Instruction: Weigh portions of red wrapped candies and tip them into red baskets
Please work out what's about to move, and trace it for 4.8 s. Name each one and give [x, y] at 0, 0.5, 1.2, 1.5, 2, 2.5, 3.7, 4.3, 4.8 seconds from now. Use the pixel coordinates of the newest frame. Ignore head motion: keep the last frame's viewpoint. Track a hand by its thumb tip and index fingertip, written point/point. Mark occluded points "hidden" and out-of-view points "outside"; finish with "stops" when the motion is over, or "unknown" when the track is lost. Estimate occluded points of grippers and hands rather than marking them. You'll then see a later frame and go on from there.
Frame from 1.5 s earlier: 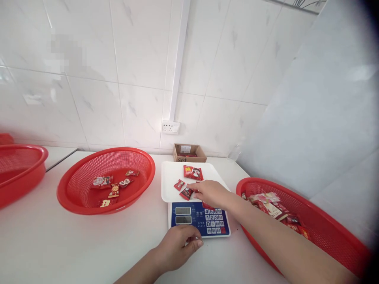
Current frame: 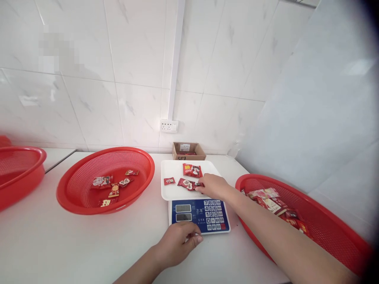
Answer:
red plastic mesh basket: [15, 175] [15, 175] [15, 175] [15, 175] [15, 175] [15, 175] [15, 175] [56, 160] [50, 159]
small red candy with white label: [169, 181] [169, 181] [177, 178] stops
left hand: [200, 237]/[201, 240] [201, 238]/[202, 241] [198, 234]/[200, 235] [200, 237]/[201, 240] [198, 235]/[200, 238] [200, 237]/[202, 238] [205, 247]/[205, 246] [92, 166]/[78, 159] [79, 169]/[67, 163]
right hand: [196, 187]/[200, 188] [212, 186]/[208, 183] [181, 178]/[178, 179] [198, 183]/[198, 179] [185, 188]/[189, 184] [213, 190]/[217, 187] [215, 243]/[210, 246] [218, 245]/[212, 247] [215, 242]/[211, 246]

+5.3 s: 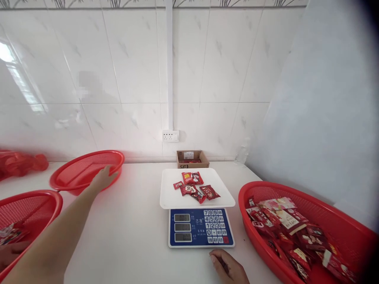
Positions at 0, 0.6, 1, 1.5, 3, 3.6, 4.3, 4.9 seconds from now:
red plastic mesh basket: [87, 171] [126, 189] stops
red candy packet with yellow patch and cartoon: [192, 177] [192, 177] [192, 177] [192, 177] [195, 178] [162, 166] [125, 195] [125, 195]
red candy packet with white figure: [188, 189] [188, 189] [191, 190] hidden [116, 209] stops
left hand: [118, 172]/[112, 166] [181, 188]/[178, 175] [190, 192]/[192, 189] [164, 176]/[163, 169] [195, 184]/[192, 170] [166, 171]/[163, 163] [183, 228]/[187, 218] outside
right hand: [211, 255]/[209, 260] [212, 259]/[209, 260] [213, 260]/[210, 260] [213, 260]/[209, 260] [213, 260]/[209, 259] [214, 260]/[210, 258] [241, 257]/[230, 246] [324, 255]/[289, 234]

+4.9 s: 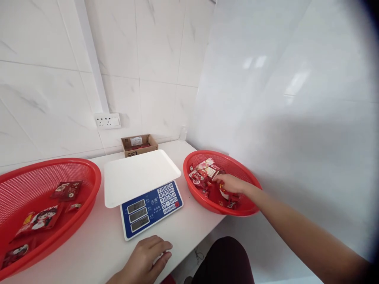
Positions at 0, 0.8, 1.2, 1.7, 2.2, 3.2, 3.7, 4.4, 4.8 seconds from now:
small bright red candy: hidden hidden hidden hidden [209, 168] [158, 172] stops
right hand: [226, 186]/[212, 182] [202, 197]/[197, 181] [213, 186]/[208, 176] [209, 185]/[203, 171] [207, 177]/[201, 167] [155, 173]/[153, 159] [209, 192]/[207, 187] [206, 190]/[207, 176] [209, 189]/[205, 182]

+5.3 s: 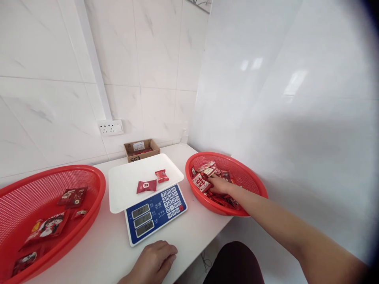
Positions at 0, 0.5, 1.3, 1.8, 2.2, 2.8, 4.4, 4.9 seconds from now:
plain red candy packet: hidden hidden hidden hidden hidden hidden [207, 161] [148, 171]
right hand: [209, 191]/[205, 181] [208, 188]/[206, 187] [230, 195]/[226, 197] [235, 195]/[233, 193] [233, 192]/[229, 190] [150, 173]/[155, 172] [203, 167]/[200, 165] [154, 174]/[152, 170]

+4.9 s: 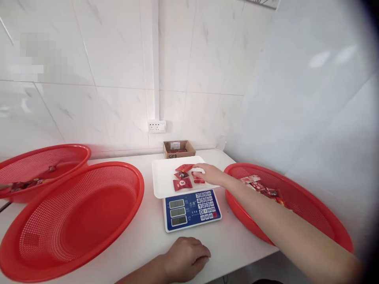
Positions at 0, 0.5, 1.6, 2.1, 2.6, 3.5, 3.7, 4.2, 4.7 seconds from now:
left hand: [206, 258]/[212, 260] [206, 258]/[212, 260] [208, 251]/[211, 257] [207, 252]/[212, 256] [205, 256]/[210, 257] [207, 260]/[211, 259] [209, 264]/[212, 261] [160, 211]/[159, 201] [175, 193]/[171, 179]
right hand: [193, 171]/[190, 168] [222, 172]/[217, 169] [274, 204]/[276, 209] [291, 225]/[277, 215] unknown

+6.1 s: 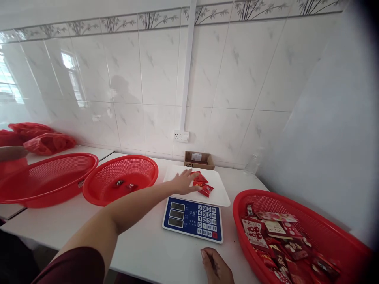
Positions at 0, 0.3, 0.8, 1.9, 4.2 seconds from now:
left hand: [200, 188]/[198, 173] [214, 191]/[210, 182] [203, 186]/[212, 182] [178, 181]/[181, 175] [197, 256]/[201, 262]

